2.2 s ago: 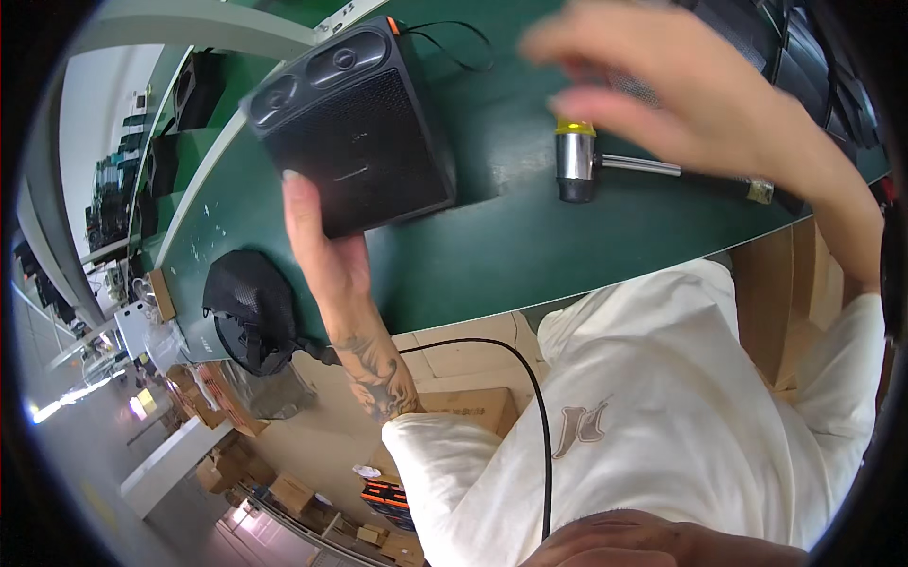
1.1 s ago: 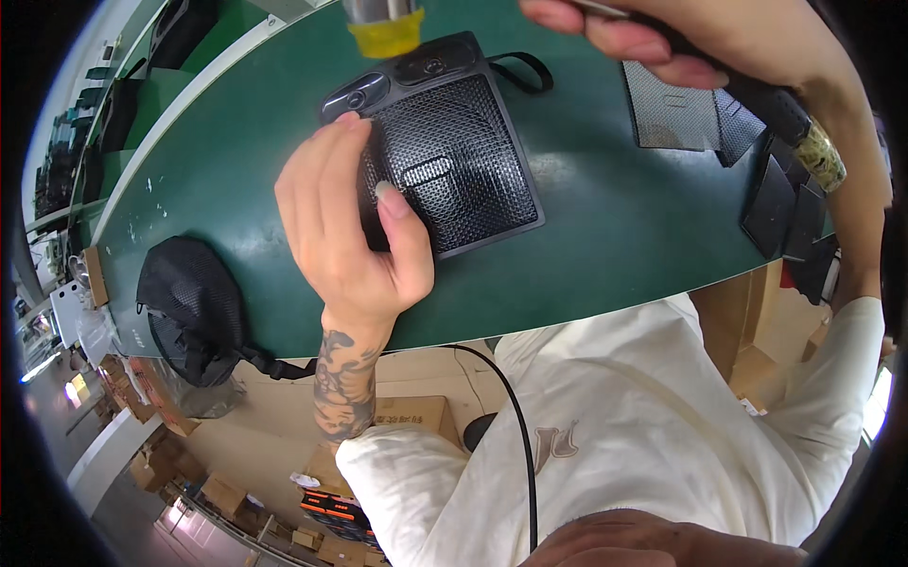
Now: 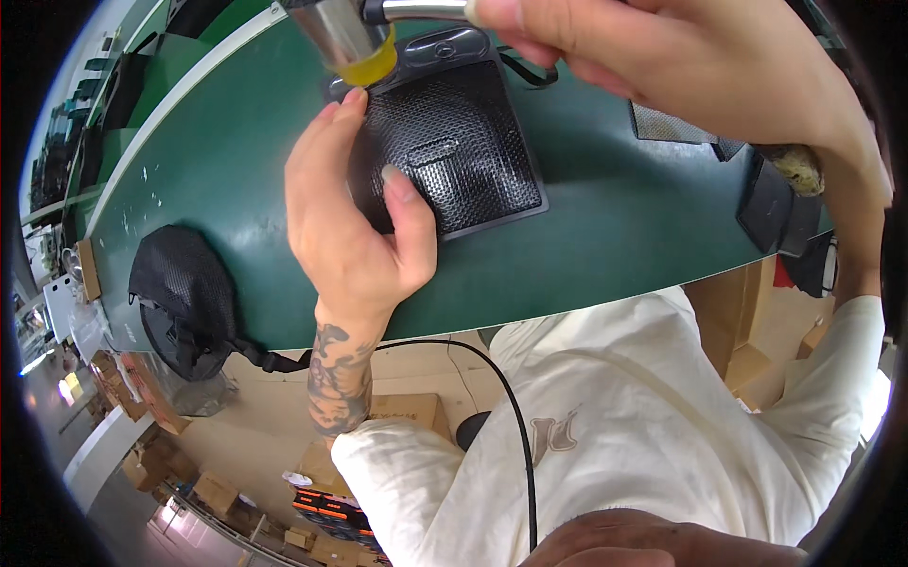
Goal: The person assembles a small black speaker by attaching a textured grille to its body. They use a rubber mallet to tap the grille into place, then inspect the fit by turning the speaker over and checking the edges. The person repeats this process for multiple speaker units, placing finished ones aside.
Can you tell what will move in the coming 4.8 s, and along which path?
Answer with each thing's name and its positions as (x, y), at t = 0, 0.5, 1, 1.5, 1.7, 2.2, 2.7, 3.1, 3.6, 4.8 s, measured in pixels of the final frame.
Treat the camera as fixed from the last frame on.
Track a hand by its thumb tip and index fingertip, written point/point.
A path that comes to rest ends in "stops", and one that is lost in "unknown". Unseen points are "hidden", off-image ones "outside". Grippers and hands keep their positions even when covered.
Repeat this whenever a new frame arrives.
small black speaker with strap: (437, 139) (446, 134) (445, 139) (444, 137) (455, 138) (448, 160) (450, 141) (448, 135) (451, 133) (438, 116)
yellow-tipped rubber mallet: (482, 11) (449, 45) (502, 27) (526, 136) (519, 202) (427, 152) (391, 68) (348, 41) outside (539, 230)
left hand: (391, 169)/(344, 101) (403, 176)/(302, 107) (391, 172)/(328, 104) (325, 136)/(336, 87) (325, 137)/(340, 88) (400, 189)/(377, 129) (402, 187)/(380, 138) (399, 199)/(367, 142) (394, 202)/(371, 146) (348, 189)/(341, 136)
right hand: outside/(527, 25) outside/(508, 43) outside/(536, 41) (574, 141)/(503, 93) (564, 185)/(479, 143) (496, 112)/(424, 75) (436, 58)/(391, 37) (379, 17)/(352, 20) (454, 19)/(399, 5) (549, 227)/(479, 193)

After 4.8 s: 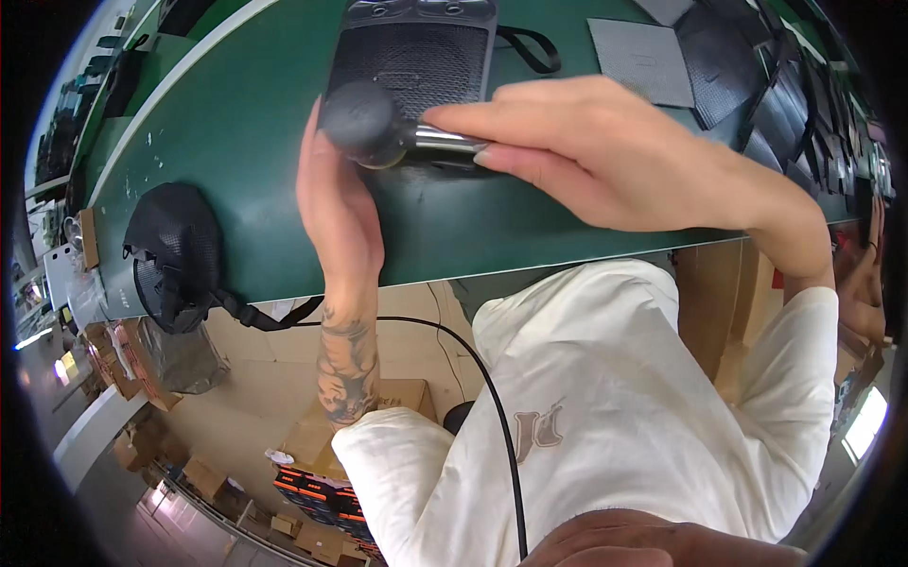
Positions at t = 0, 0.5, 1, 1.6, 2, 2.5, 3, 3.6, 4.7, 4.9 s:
small black speaker with strap: (414, 74) (410, 79) outside (421, 1) outside outside outside stops
yellow-tipped rubber mallet: (490, 150) (612, 166) (642, 184) stops
left hand: (326, 133)/(326, 94) (471, 171)/(399, 80) outside outside outside outside outside outside outside unknown
right hand: (504, 153)/(432, 117) (632, 193)/(604, 159) (589, 287)/(576, 269) (594, 295)/(583, 275) (599, 300)/(588, 276) stops

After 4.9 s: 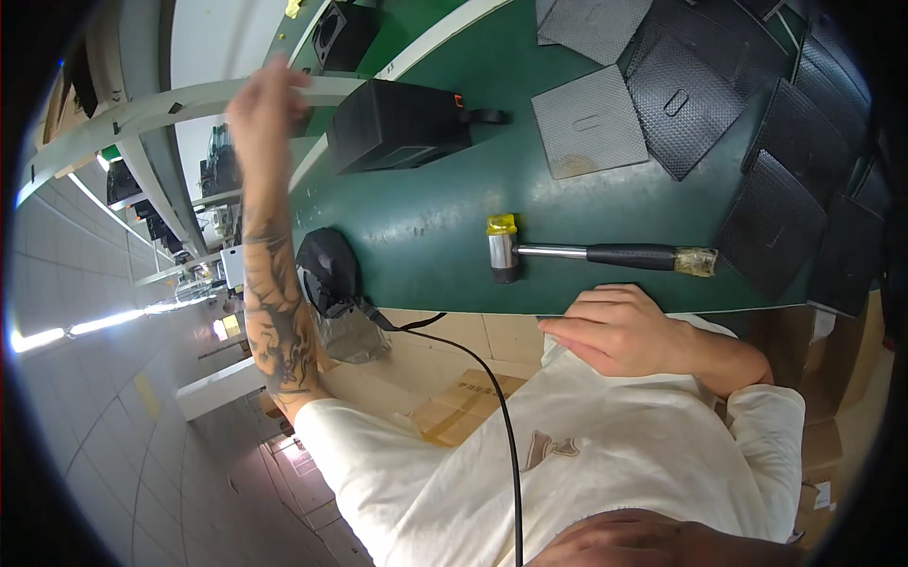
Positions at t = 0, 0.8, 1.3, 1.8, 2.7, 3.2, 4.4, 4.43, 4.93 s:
small black speaker with strap: (400, 125) outside outside outside hidden hidden hidden hidden hidden
small black speaker with strap: (345, 35) (345, 35) (345, 35) outside (443, 166) (448, 178) (448, 178) (448, 178) (458, 170)
textured square speaker grille: (589, 122) (589, 122) (589, 122) (589, 122) (589, 122) (516, 221) (373, 208) (378, 205) (436, 184)
left hand: (284, 62)/(300, 77) outside unknown
right hand: (570, 343)/(547, 323) (557, 344)/(541, 324) (553, 373)/(526, 342) (561, 373)/(535, 342) (604, 205)/(540, 142) (501, 269)/(489, 147) (415, 231)/(343, 195) (417, 227)/(345, 191) (466, 219)/(412, 185)

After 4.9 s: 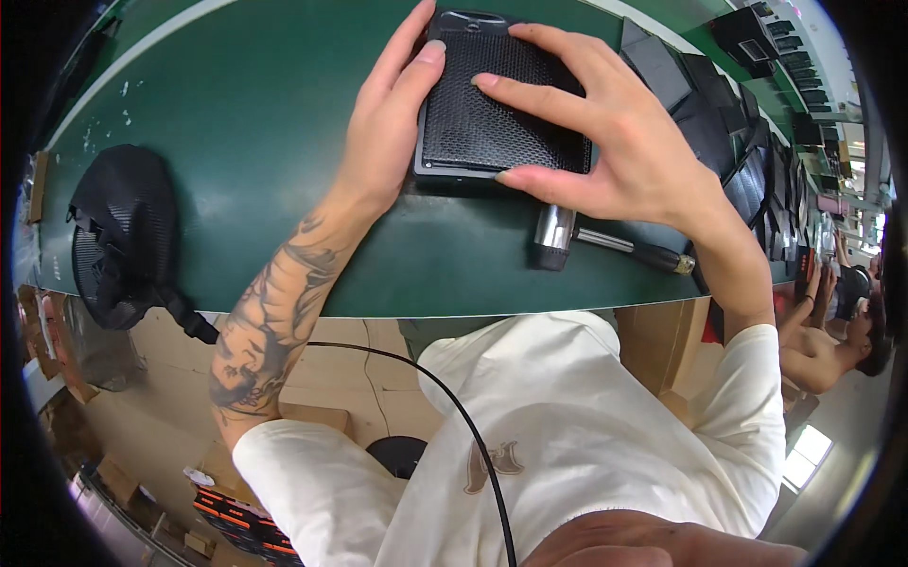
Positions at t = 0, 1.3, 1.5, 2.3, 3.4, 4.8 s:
small black speaker with strap: (499, 106) (498, 108) (500, 111) (491, 111) (482, 81) (527, 88)
textured square speaker grille: (505, 105) (501, 109) (502, 111) (488, 115) (521, 78) (563, 120)
left hand: (420, 40)/(433, 10) (428, 22)/(440, 4) (433, 24)/(443, 4) (430, 24)/(428, 4) (461, 90)/outside (497, 95)/outside
right hand: (525, 171)/(489, 85) (527, 177)/(476, 88) (527, 174)/(473, 97) (503, 198)/(441, 169) (568, 112)/(562, 20) (593, 112)/(634, 27)

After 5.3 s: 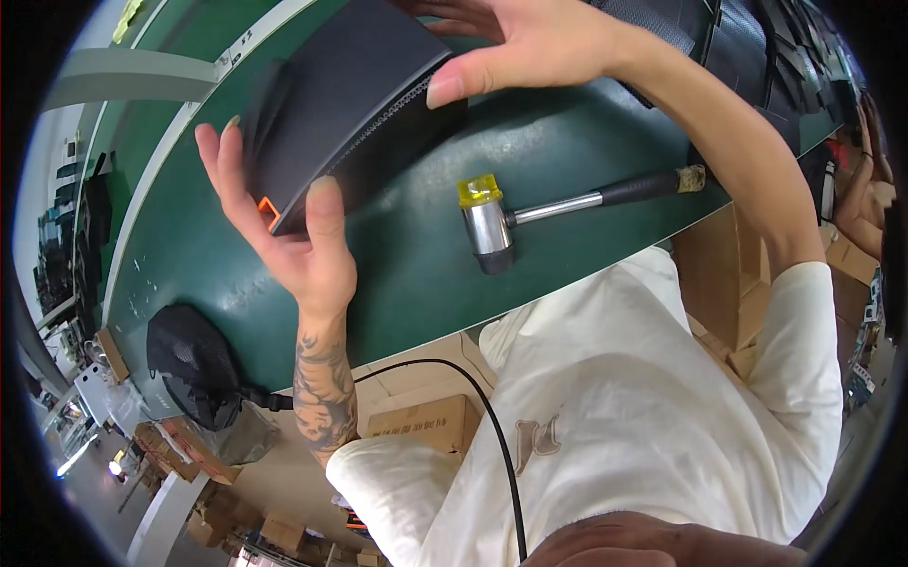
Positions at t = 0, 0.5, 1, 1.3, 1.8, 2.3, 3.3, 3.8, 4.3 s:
yellow-tipped rubber mallet: (593, 200) (593, 200) (593, 200) (593, 200) (593, 200) (575, 202) (479, 64) (485, 66) (403, 140)
small black speaker with strap: (355, 113) (356, 130) (341, 142) (346, 139) (316, 145) (325, 135) (330, 136) (326, 135) (321, 151)
textured square speaker grille: (390, 142) (388, 160) (372, 172) (383, 166) (325, 134) (329, 119) (331, 118) (328, 118) (320, 143)
left hand: (324, 177)/(222, 131) (348, 169)/(223, 122) (316, 181)/(230, 138) (329, 183)/(231, 131) (240, 147)/(238, 124) (246, 134)/(227, 114) (252, 136)/(240, 112) (249, 141)/(243, 115) (247, 151)/(242, 110)
right hand: (446, 116)/outside (435, 143)/outside (394, 130)/(325, 54) (409, 134)/(343, 46) (345, 57)/(351, 23) (545, 215)/(517, 188) (431, 71)/(420, 72) (443, 76)/(431, 70) (367, 162)/(368, 150)

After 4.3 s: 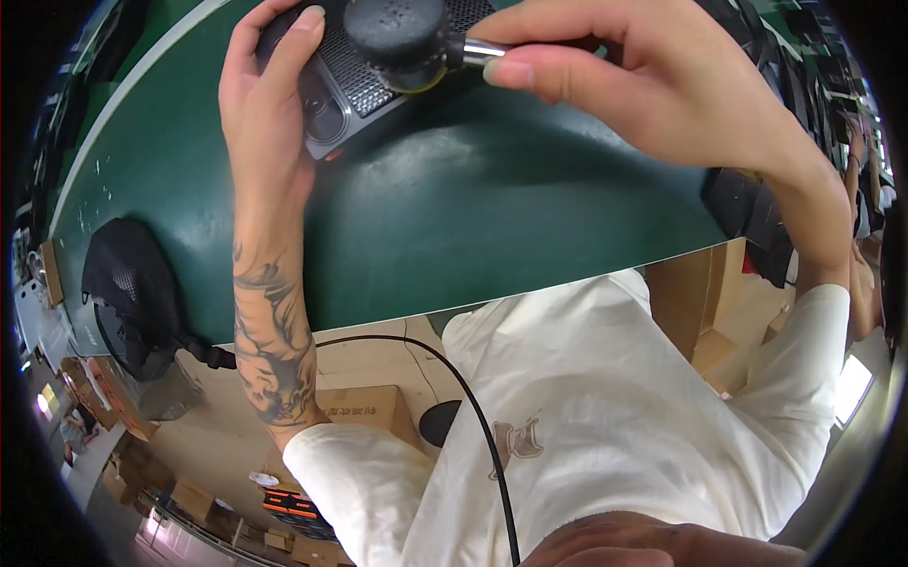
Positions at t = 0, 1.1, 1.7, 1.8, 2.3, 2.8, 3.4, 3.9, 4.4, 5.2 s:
yellow-tipped rubber mallet: (560, 62) outside (662, 35) outside outside (654, 94) (652, 118) stops
small black speaker with strap: (369, 68) (386, 53) (384, 49) (377, 54) (383, 56) (389, 49) (455, 42) hidden outside outside
textured square speaker grille: (372, 60) (390, 39) (384, 38) (381, 40) (398, 43) (389, 44) (412, 37) hidden hidden hidden
left hand: (290, 36)/outside (298, 23)/(294, 2) (292, 29)/(288, 7) (294, 31)/(290, 6) (252, 27)/outside (258, 22)/(269, 2) (426, 93)/outside unknown
right hand: (514, 65)/(489, 62) outside/(612, 11) (620, 16)/(594, 22) outside outside (635, 99)/(609, 31) (627, 289)/(614, 266) (624, 283)/(614, 257) (630, 315)/(618, 285) (628, 321)/(620, 301)

